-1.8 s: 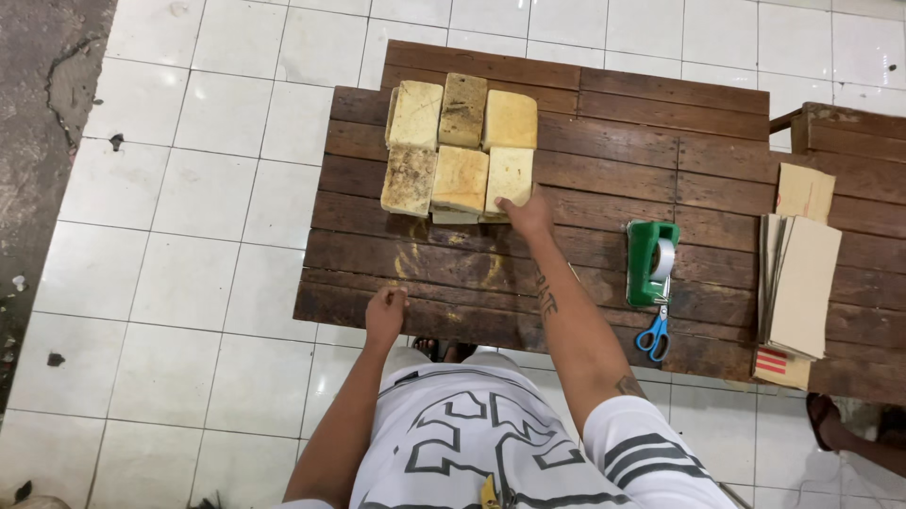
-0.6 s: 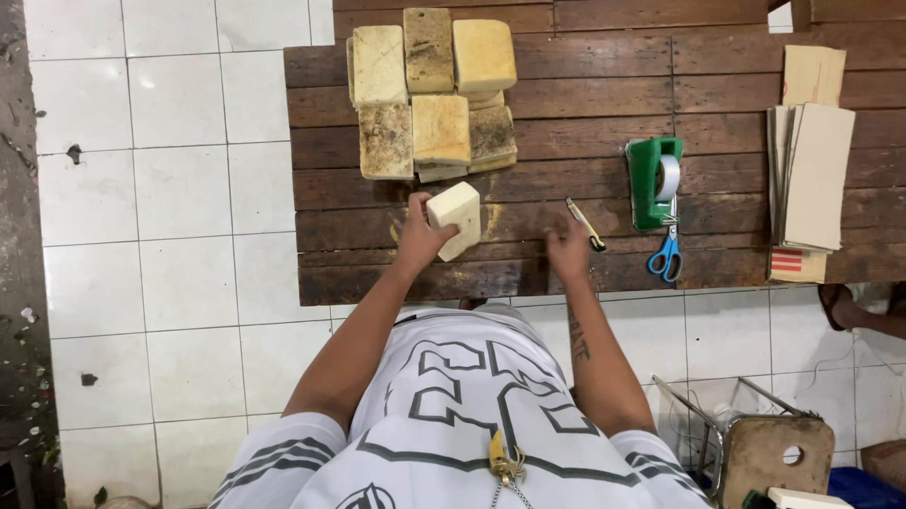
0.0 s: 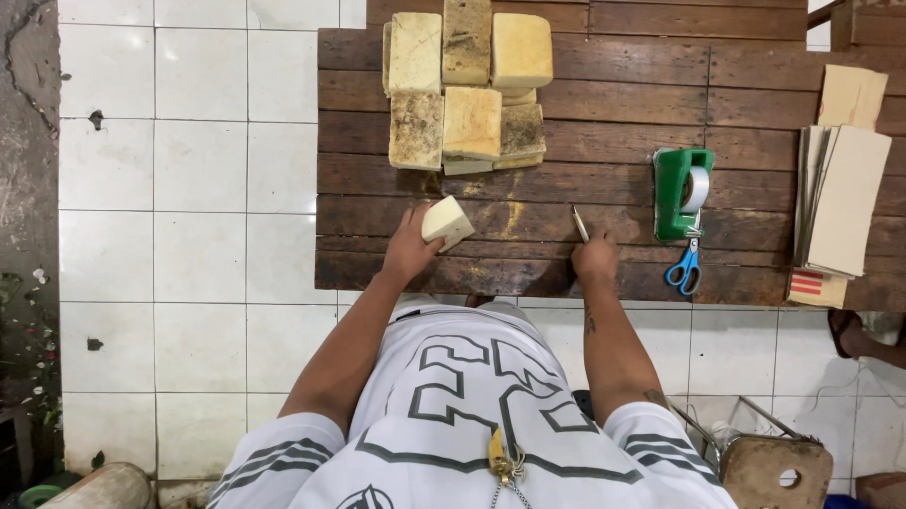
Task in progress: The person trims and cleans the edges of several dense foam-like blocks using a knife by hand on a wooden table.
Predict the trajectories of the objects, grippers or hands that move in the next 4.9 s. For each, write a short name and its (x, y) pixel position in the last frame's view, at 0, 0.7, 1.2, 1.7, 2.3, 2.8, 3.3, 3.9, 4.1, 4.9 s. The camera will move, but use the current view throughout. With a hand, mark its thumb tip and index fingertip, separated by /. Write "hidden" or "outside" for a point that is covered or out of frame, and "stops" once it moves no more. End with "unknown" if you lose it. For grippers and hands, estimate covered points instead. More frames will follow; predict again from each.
yellow utility knife: (580, 226) (531, 228) (493, 231) (494, 232) (482, 233) (474, 232) stops
right hand: (582, 242)/(594, 237) (531, 242)/(535, 227) (498, 239)/(495, 235) (492, 244)/(498, 237) (474, 239)/(483, 248) stops

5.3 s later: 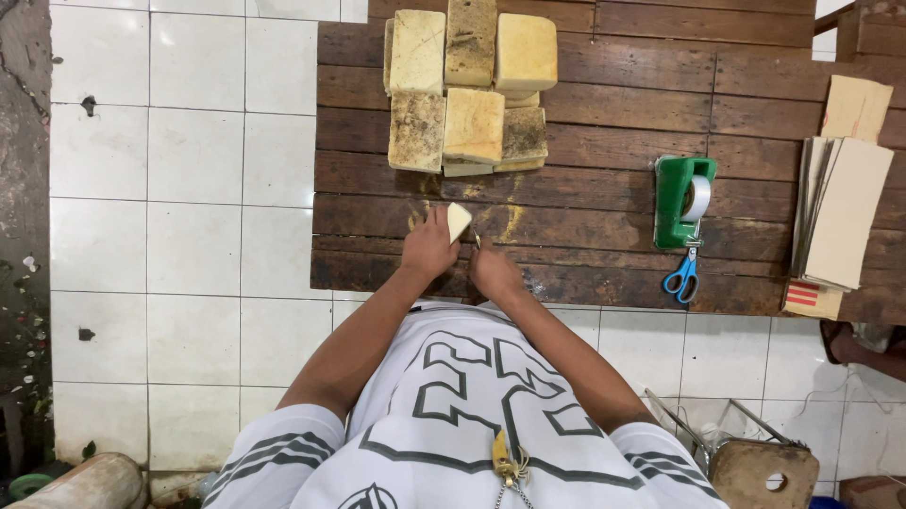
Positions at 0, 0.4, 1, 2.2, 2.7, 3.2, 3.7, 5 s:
left hand: (455, 241)/(441, 209) (455, 242)/(441, 210) (453, 241)/(440, 209) (453, 240)/(439, 207) (453, 242)/(439, 209) (453, 243)/(440, 208) (430, 230)/(450, 209) (454, 222)/(444, 207)

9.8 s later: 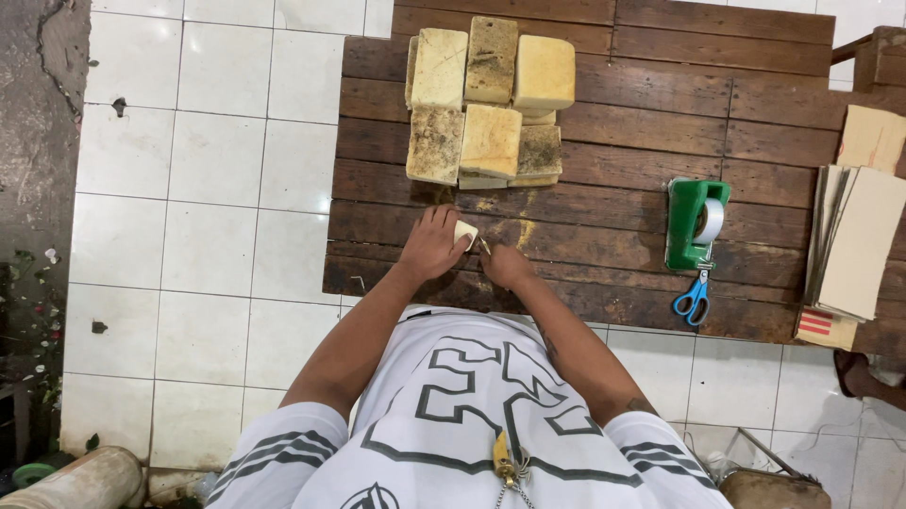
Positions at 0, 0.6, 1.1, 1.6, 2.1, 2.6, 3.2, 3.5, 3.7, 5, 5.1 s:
left hand: (467, 234)/(458, 220) (468, 234)/(459, 220) (467, 235)/(457, 220) (471, 233)/(457, 220) (474, 252)/(449, 202) (462, 261)/(466, 222) (481, 241)/(442, 204) (476, 247)/(453, 205) (473, 253)/(459, 205) (468, 240)/(459, 198) (468, 240)/(459, 198)
right hand: (480, 256)/(493, 267) (482, 255)/(490, 252) (490, 260)/(494, 260) (482, 258)/(492, 263) (499, 261)/(503, 281) (497, 267)/(502, 265) (500, 267)/(503, 270) (497, 263)/(500, 267) (492, 262)/(497, 263) (483, 249)/(489, 253) (486, 253)/(491, 255)

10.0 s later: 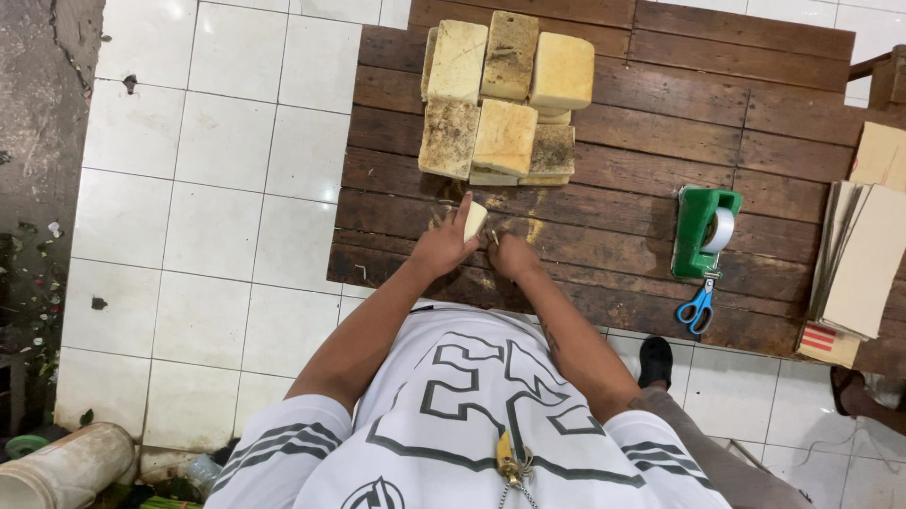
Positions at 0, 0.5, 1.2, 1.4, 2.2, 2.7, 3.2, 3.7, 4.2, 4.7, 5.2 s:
pale cream foam block: (474, 221) (474, 220) (472, 220) (472, 219) (469, 220) (461, 226) (469, 235) (463, 237) stops
yellow utility knife: (495, 238) (496, 239) (494, 238) (493, 239) (515, 271) (522, 253) (499, 253) (491, 265) (493, 269) (489, 263) (489, 262)
left hand: (475, 238)/(470, 195) (474, 239)/(469, 194) (472, 237)/(468, 194) (471, 235)/(466, 193) (469, 238)/(464, 192) (441, 238)/(461, 210) (482, 245)/(464, 212) (475, 255)/(445, 215) stops
right hand: (493, 245)/(498, 246) (491, 246)/(496, 249) (490, 242)/(498, 252) (490, 245)/(499, 258) (505, 255)/(506, 283) (522, 261)/(520, 268) (493, 263)/(504, 266) (487, 270)/(495, 267) stops

